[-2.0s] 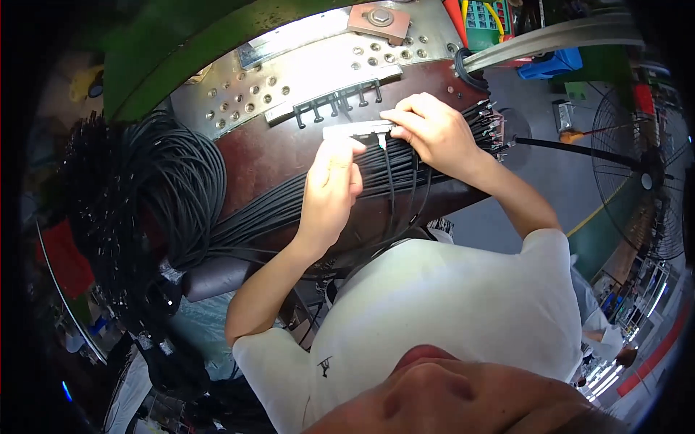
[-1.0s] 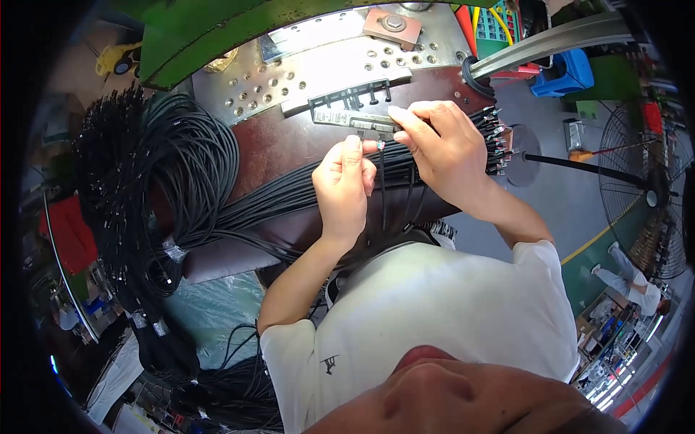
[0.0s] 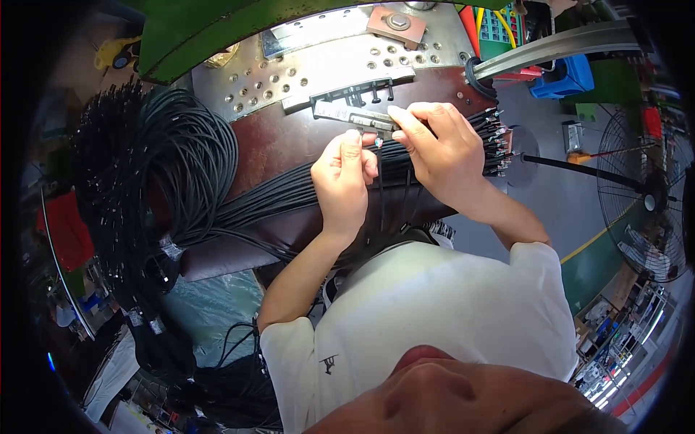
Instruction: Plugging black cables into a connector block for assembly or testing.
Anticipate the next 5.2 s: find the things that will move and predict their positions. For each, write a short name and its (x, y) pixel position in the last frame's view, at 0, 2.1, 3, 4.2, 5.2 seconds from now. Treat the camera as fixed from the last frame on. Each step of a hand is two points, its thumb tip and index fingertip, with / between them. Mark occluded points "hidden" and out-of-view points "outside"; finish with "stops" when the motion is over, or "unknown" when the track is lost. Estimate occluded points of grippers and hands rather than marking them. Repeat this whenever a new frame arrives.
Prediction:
small bunch of black cables: (393, 190) (337, 118) stops
left hand: (354, 134)/(374, 141) (304, 37)/(300, 24) (315, 33)/(295, 19) (292, 39)/(276, 35) (297, 266)/(293, 261)
right hand: (402, 136)/(399, 115) (365, 39)/(363, 28) (374, 26)/(375, 17) (376, 32)/(377, 19) (471, 206)/(470, 190)

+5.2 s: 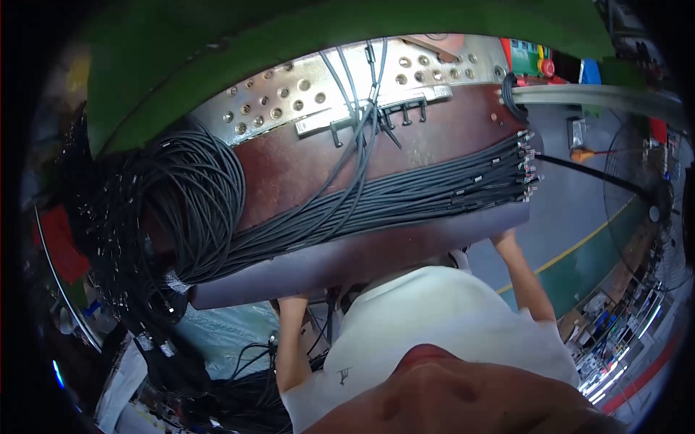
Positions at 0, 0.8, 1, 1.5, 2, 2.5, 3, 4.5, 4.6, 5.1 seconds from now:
slotted metal connector bar: (374, 109) (374, 109) (374, 109) (374, 109) (374, 109) (374, 109) (367, 112) (422, 164) stops
black comb-shaped plastic runner: (378, 118) (378, 118) (378, 118) (421, 146) hidden hidden hidden hidden hidden hidden
small bunch of black cables: (363, 139) (363, 139) (363, 139) (318, 158) stops
small bunch of black cables: hidden hidden hidden hidden hidden (510, 172) (415, 203) (400, 216) (400, 216) (421, 206)
left hand: (312, 283)/(307, 276) (306, 258)/(299, 248) (363, 301)/(362, 280) (316, 241)/(297, 197) (252, 236)/(249, 217) (509, 196)/(485, 186) (425, 201)/(445, 201) (401, 214)/(424, 221) (403, 212)/(427, 221) (412, 215)/(428, 207)
right hand: (485, 217)/(485, 200) (479, 208)/(480, 200) (485, 242)/(486, 232) (456, 129)/(444, 109) (493, 223)/(492, 213) (476, 227)/(471, 220) (390, 115)/(388, 98) (424, 176)/(411, 162) (422, 176)/(409, 160) (452, 148)/(451, 144)

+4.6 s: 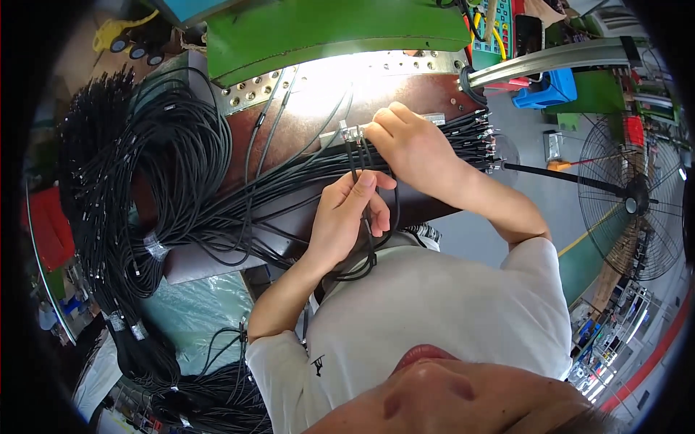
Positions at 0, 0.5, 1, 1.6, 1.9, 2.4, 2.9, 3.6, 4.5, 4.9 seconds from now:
slotted metal connector bar: hidden hidden hidden hidden hidden hidden (331, 58) (348, 93) stops
black comb-shaped plastic runner: hidden hidden hidden hidden hidden hidden (335, 70) (356, 90) stops
small bunch of black cables: (285, 146) (285, 146) (285, 146) (293, 135) (322, 116) (329, 109) (198, 225) hidden hidden hidden
small bunch of black cables: (366, 184) (385, 173) (392, 179) (397, 188) (399, 186) (401, 191) (401, 191) (325, 124) (332, 127) (331, 125)
left hand: (366, 170)/(390, 185) (372, 164)/(389, 167) (416, 155)/(419, 195) (278, 94)/(288, 92) (322, 46)/(330, 48) (342, 45)/(365, 63) (138, 164)/(153, 178) (333, 64)/(346, 82) (276, 28)/(280, 20) (291, 35)/(284, 19)
right hand: (386, 149)/(373, 132) (413, 126)/(411, 120) (420, 129)/(416, 119) (420, 131)/(425, 124) (418, 123)/(418, 116) (382, 23)/(377, 25) (362, 78)/(356, 60) (349, 33)/(339, 16) (357, 36)/(358, 24) (362, 28)/(370, 20)

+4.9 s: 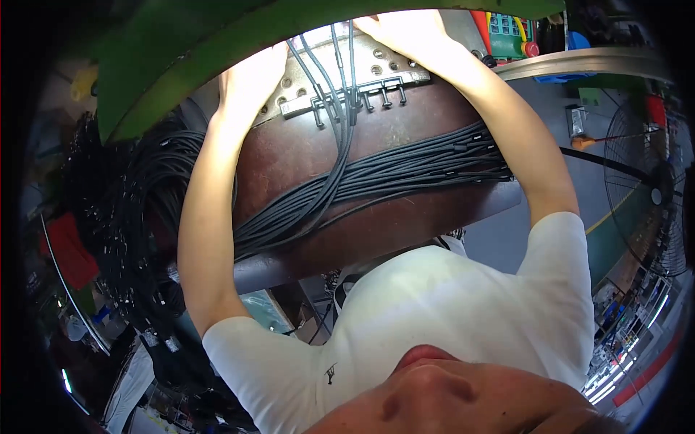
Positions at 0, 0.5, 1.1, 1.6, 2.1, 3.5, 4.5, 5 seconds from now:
slotted metal connector bar: (354, 92) (354, 92) (354, 92) (354, 92) (354, 92) (404, 136) (402, 160) (402, 160)
small bunch of black cables: (344, 136) (344, 136) (344, 136) (344, 136) (313, 146) (313, 162) stops
small bunch of black cables: hidden hidden hidden hidden hidden (391, 178) (370, 176) (377, 195)
left hand: (282, 42)/(272, 25) (304, 271)/(300, 262) (301, 253)/(295, 241) (385, 285)/(391, 256) (320, 204)/(302, 171) (402, 191)/(413, 185) (358, 184)/(389, 187) (383, 195)/(384, 200)
right hand: (362, 22)/(370, 11) (482, 200)/(484, 183) (467, 194)/(467, 185) (467, 219)/(468, 209) (411, 76)/(419, 63) (420, 135)/(422, 121) (391, 148)/(380, 137) (409, 167)/(398, 166)

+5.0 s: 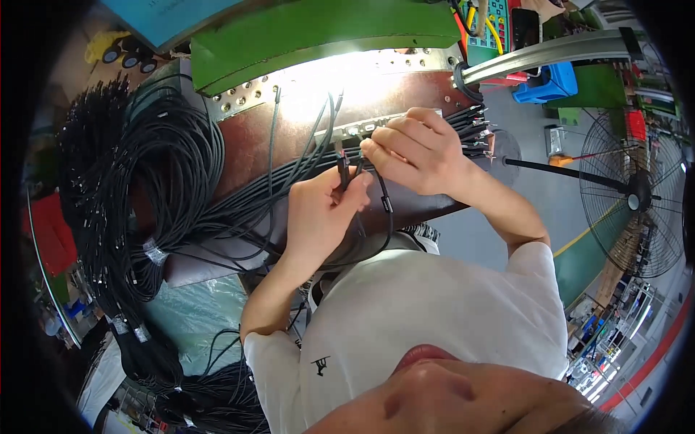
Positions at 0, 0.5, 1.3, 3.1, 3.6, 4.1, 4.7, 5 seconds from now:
slotted metal connector bar: (375, 126) (375, 126) (375, 126) (375, 126) (375, 126) (301, 36) hidden hidden
slotted metal connector bar: hidden hidden hidden hidden (327, 71) (345, 68) stops
black comb-shaped plastic runner: hidden hidden hidden hidden (333, 77) (346, 70) stops
small bunch of black cables: (295, 150) (295, 150) (295, 150) (323, 102) hidden hidden hidden hidden
small bunch of black cables: (353, 182) (357, 173) (367, 180) (398, 182) (398, 182) (308, 121) (324, 114) (330, 114)
left hand: (359, 176)/(359, 185) (345, 162)/(379, 176) (334, 153)/(372, 150) (317, 53)/(349, 66) (83, 217)/(106, 212) (317, 54)/(339, 70) (273, 23)/(275, 18) (285, 34)/(287, 24)
right hand: (384, 151)/(374, 146) (376, 133)/(375, 125) (408, 123)/(405, 118) (357, 20)/(362, 9) (365, 89)/(363, 63) (330, 40)/(322, 25) (339, 16)/(337, 4) (342, 29)/(341, 19)

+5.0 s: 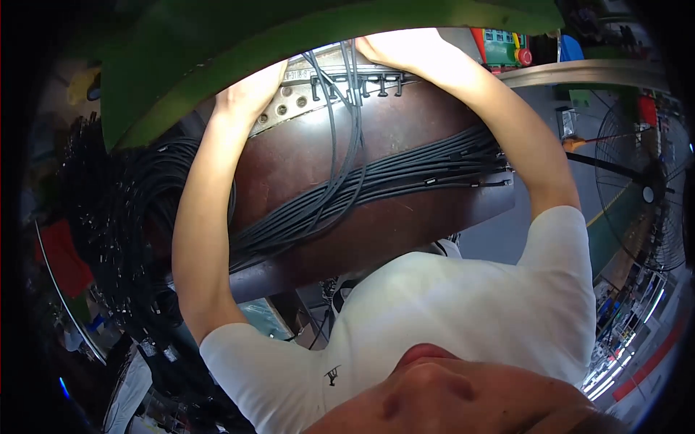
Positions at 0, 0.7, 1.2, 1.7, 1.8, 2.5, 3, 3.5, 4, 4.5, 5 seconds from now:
black comb-shaped plastic runner: (356, 85) (356, 85) (356, 85) (356, 85) (356, 85) (356, 85) (533, 129) hidden hidden hidden hidden
small bunch of black cables: (345, 130) (348, 131) (348, 131) (348, 131) (348, 131) (348, 131) (318, 153) (325, 152) stops
small bunch of black cables: hidden hidden hidden hidden hidden hidden hidden hidden (457, 187) (398, 178) (345, 220)
left hand: (286, 43)/(287, 32) (294, 41)/(278, 32) (292, 247)/(291, 212) (298, 267)/(291, 255) (296, 266)/(290, 254) (388, 287)/(390, 262) (319, 211)/(304, 182) (399, 202)/(384, 170) (461, 198)/(471, 191) (401, 182)/(416, 184) (351, 218)/(368, 210)
right hand: (350, 34)/(348, 22) (369, 21)/(370, 20) (518, 137)/(521, 114) (463, 207)/(464, 197) (462, 204)/(461, 195) (459, 220)/(456, 209) (521, 139)/(526, 126) (461, 206)/(457, 196) (380, 96)/(378, 85) (425, 169)/(417, 155) (399, 159)/(395, 153)

